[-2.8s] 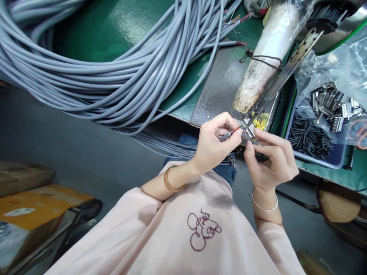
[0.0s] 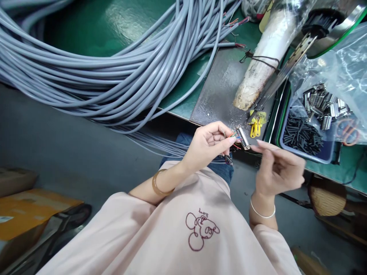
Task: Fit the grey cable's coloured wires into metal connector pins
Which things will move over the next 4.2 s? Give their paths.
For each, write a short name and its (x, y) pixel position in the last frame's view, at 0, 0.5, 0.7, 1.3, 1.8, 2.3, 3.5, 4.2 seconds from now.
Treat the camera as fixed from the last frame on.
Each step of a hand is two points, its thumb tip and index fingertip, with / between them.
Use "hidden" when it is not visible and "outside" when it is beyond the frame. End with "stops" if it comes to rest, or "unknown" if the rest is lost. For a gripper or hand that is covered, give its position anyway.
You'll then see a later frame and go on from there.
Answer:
metal D-sub connector: (243, 138) (246, 127) stops
grey cable with coloured wires: (231, 141) (232, 133) (233, 130) (234, 130) (233, 131) (233, 131) (230, 130) (226, 135)
left hand: (240, 140)/(229, 140) (247, 133)/(235, 132) (250, 131)/(237, 131) (248, 133)/(238, 129) (243, 132)/(236, 132) (244, 129)/(233, 129) (244, 131)/(237, 131) (243, 130)/(236, 134)
right hand: (268, 151)/(277, 148) (248, 139)/(252, 142) (250, 137)/(253, 140) (251, 138)/(256, 142) (251, 138)/(254, 142) stops

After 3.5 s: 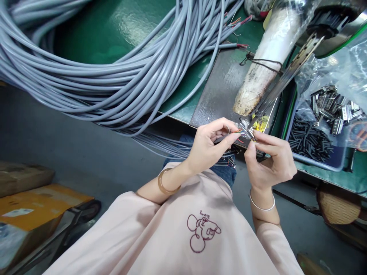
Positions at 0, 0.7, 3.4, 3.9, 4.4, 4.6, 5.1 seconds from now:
metal D-sub connector: (247, 130) (248, 132) (242, 153) (227, 159) (241, 147) (241, 147) (244, 143)
grey cable with coloured wires: (229, 135) (226, 140) (228, 159) (214, 163) (229, 151) (231, 153) (231, 147)
left hand: (244, 137)/(237, 136) (243, 136)/(236, 139) (231, 167)/(226, 163) (214, 168)/(208, 164) (239, 156)/(231, 150) (244, 161)/(235, 153) (243, 147)/(233, 146)
right hand: (249, 142)/(253, 146) (249, 142)/(253, 148) (242, 168)/(246, 173) (229, 181)/(228, 185) (248, 154)/(251, 155) (242, 159)/(242, 162) (257, 151)/(260, 154)

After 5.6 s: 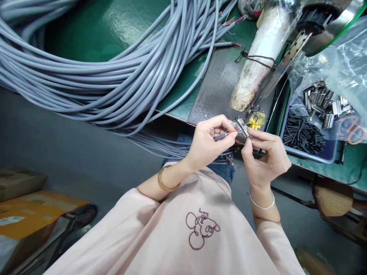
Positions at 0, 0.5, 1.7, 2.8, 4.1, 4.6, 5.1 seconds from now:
metal D-sub connector: (242, 128) (244, 123) (245, 122) (242, 123) (232, 144) (235, 138) (240, 127)
grey cable with coloured wires: (222, 136) (223, 132) (221, 130) (220, 132) (216, 151) (223, 149) (221, 136)
left hand: (238, 134)/(232, 136) (238, 130)/(234, 132) (238, 131)/(235, 133) (235, 133)/(233, 135) (221, 156)/(217, 151) (231, 149)/(225, 146) (238, 134)/(231, 135)
right hand: (246, 141)/(249, 146) (247, 136)/(249, 140) (246, 134)/(248, 137) (246, 135)/(247, 141) unknown

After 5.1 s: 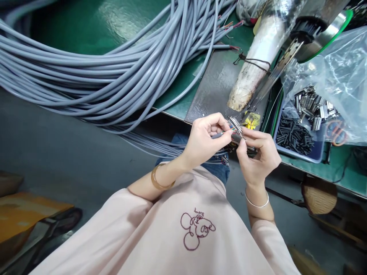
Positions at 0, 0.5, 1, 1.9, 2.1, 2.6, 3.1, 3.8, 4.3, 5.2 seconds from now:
metal D-sub connector: (236, 127) (241, 122) (238, 124) (239, 125) (238, 126) (237, 123) (239, 120) (243, 147) (231, 151) (230, 144)
grey cable with coloured wires: (218, 135) (221, 130) (221, 132) (221, 133) (222, 136) (219, 133) (219, 130) (223, 149) (200, 165) (214, 152)
left hand: (234, 133)/(228, 135) (237, 128)/(231, 129) (236, 129)/(228, 131) (237, 129)/(230, 132) (238, 134)/(231, 133) (233, 131)/(231, 136) (233, 129)/(233, 134) (236, 155)/(234, 152) (222, 148)/(219, 148) (234, 155)/(223, 151)
right hand: (240, 141)/(243, 145) (243, 135)/(245, 138) (243, 136)/(245, 140) (242, 137)/(244, 140) (243, 137)/(246, 140) (240, 137)/(244, 140) (242, 134)/(243, 137) (240, 152)/(244, 155) (249, 153)/(250, 147) (237, 154)/(234, 152)

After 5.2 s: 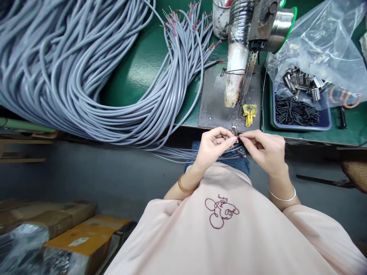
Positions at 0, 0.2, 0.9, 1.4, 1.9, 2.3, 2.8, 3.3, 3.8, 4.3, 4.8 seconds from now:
metal D-sub connector: (235, 133) (238, 135) (237, 127) (238, 122) (239, 115) stops
grey cable with coloured wires: (225, 142) (225, 143) (226, 137) (226, 131) (225, 125) stops
left hand: (240, 140)/(232, 140) (238, 144)/(233, 143) (238, 136)/(231, 139) (238, 129)/(230, 132) (237, 122)/(232, 126) stops
right hand: (243, 139)/(241, 139) (246, 134)/(243, 127) (243, 137)/(243, 137) (250, 132)/(251, 130) (244, 126)/(245, 128) stops

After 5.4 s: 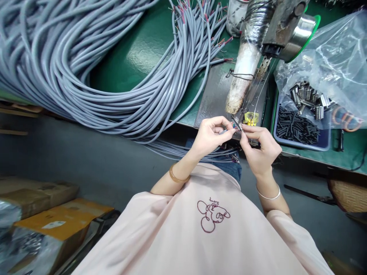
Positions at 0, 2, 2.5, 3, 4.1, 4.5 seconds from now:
metal D-sub connector: (237, 124) (240, 154) (237, 143) (241, 143) (241, 144) (242, 139)
grey cable with coloured wires: (222, 132) (225, 154) (223, 151) (226, 145) stops
left hand: (237, 131)/(230, 133) (235, 158)/(233, 159) (227, 153)/(227, 147) (240, 144)/(235, 145) (245, 155)/(239, 142) (241, 150)/(238, 146)

